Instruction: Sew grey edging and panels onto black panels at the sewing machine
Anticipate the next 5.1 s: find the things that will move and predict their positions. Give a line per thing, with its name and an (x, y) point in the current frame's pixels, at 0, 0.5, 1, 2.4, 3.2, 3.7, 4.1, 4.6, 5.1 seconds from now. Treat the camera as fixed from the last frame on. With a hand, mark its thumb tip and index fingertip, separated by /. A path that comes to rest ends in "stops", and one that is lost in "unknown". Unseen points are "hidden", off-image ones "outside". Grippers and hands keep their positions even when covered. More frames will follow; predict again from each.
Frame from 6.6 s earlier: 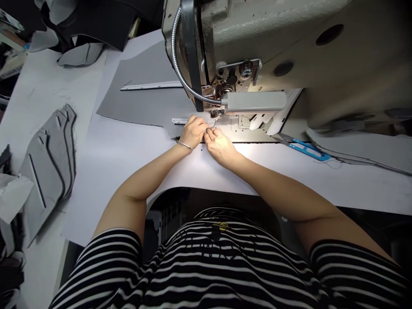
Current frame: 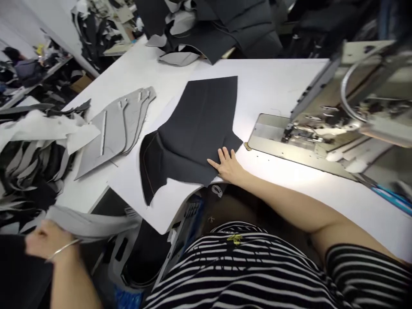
large black panel with grey backing: (193, 133) (228, 119) (235, 126) (233, 130) (237, 127) (238, 127) (237, 127) (238, 125) (231, 128)
curved grey-backed side panel: hidden (244, 181) (239, 167) (242, 162) (249, 158) stops
right hand: (217, 171)/(208, 158) (256, 180)/(247, 170) (256, 179)/(254, 168) (256, 173)/(251, 168) (270, 168)/(261, 162) (270, 167)/(262, 161) (272, 168)/(265, 162) (272, 167)/(266, 161) (331, 159)/(322, 161)

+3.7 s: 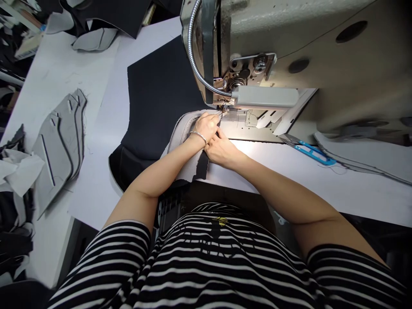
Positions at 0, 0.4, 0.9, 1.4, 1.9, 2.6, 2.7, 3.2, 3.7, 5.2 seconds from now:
curved grey-backed side panel: (187, 144) (188, 143) (188, 142) (190, 142) (190, 143) (184, 153) (187, 152) (192, 147) stops
white edging strip with black edge: hidden hidden hidden hidden (278, 111) (202, 142) (209, 143) (213, 142) (217, 139) (218, 139)
left hand: (215, 123)/(217, 127) (217, 124)/(217, 127) (217, 121)/(218, 126) (222, 126)/(220, 128) (220, 136)/(216, 135) (211, 116)/(211, 118) (215, 117)/(214, 120) (216, 124)/(220, 121) (218, 124)/(219, 127) (220, 127)/(219, 128)
right hand: (205, 148)/(201, 143) (207, 149)/(204, 143) (208, 148)/(205, 141) (252, 124)/(250, 127) (290, 105)/(297, 95) (213, 145)/(205, 141) (212, 149)/(207, 145) (213, 153)/(211, 153) (215, 152)/(212, 155) (216, 151)/(213, 154)

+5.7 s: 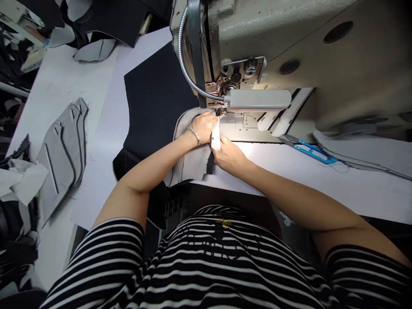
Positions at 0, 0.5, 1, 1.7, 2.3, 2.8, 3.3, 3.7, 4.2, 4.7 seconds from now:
large black panel with grey backing: (154, 117) (154, 118) (155, 120) (155, 115) (155, 113) (154, 107) (155, 105) (154, 104) (153, 108) (153, 104)
curved grey-backed side panel: (190, 148) (192, 148) (192, 148) (191, 140) (193, 135) (195, 124) (196, 121) (196, 118) (197, 117) (197, 114)
white edging strip with black edge: (216, 134) (210, 129) (212, 133) (214, 127) (214, 128) (215, 122) stops
right hand: (215, 149)/(213, 151) (214, 155)/(217, 158) (212, 159)/(209, 158) (207, 158)/(209, 150) (211, 153)/(209, 154) (214, 144)/(212, 147) (213, 144)/(211, 147) (216, 139)/(214, 141) (211, 153)/(211, 147) (199, 159)/(201, 143)

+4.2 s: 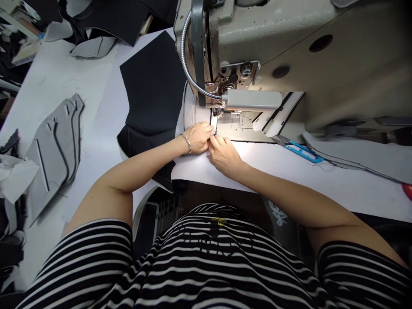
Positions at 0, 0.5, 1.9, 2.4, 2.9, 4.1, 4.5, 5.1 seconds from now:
large black panel with grey backing: (153, 105) (153, 101) (152, 90) (144, 108) (117, 178) (150, 182) (138, 201) (146, 176)
curved grey-backed side panel: (196, 115) (196, 112) (189, 94) (186, 99) (150, 112) (153, 116) (146, 135) (151, 105)
narrow grey and black fabric piece: (359, 154) (359, 154) (359, 154) (359, 154) (359, 154) (408, 174) (163, 183) (132, 123)
left hand: (209, 141)/(210, 138) (210, 130)/(211, 134) (184, 112)/(187, 112) (120, 137)/(116, 123) (146, 214)/(159, 200) (170, 133)/(177, 117) (159, 176)/(178, 163) (160, 115)/(163, 109)
right hand: (209, 151)/(209, 145) (196, 157)/(198, 141) (193, 142)/(198, 125) (195, 142)/(197, 130) (185, 127)/(176, 113) outside (177, 165)/(164, 167) (177, 142)/(166, 145)

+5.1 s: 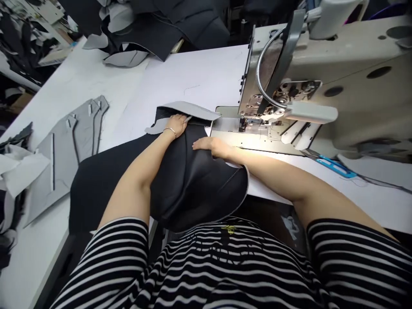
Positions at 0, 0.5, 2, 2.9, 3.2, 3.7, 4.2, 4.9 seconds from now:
large black panel with grey backing: (167, 180) (205, 210) (219, 197) (234, 180) (235, 182) (231, 183) stops
curved grey-backed side panel: (185, 112) (203, 135) (206, 124) (212, 127) (212, 130) (212, 130) (211, 131) (211, 127)
narrow grey and black fabric piece: (161, 126) (178, 162) (211, 138) hidden hidden hidden hidden hidden
left hand: (187, 122)/(189, 117) (194, 163)/(199, 151) (225, 132)/(229, 134) (239, 130)/(240, 131) (241, 130)/(241, 132) (242, 131)/(242, 132) (241, 132)/(241, 134) (241, 133)/(240, 135)

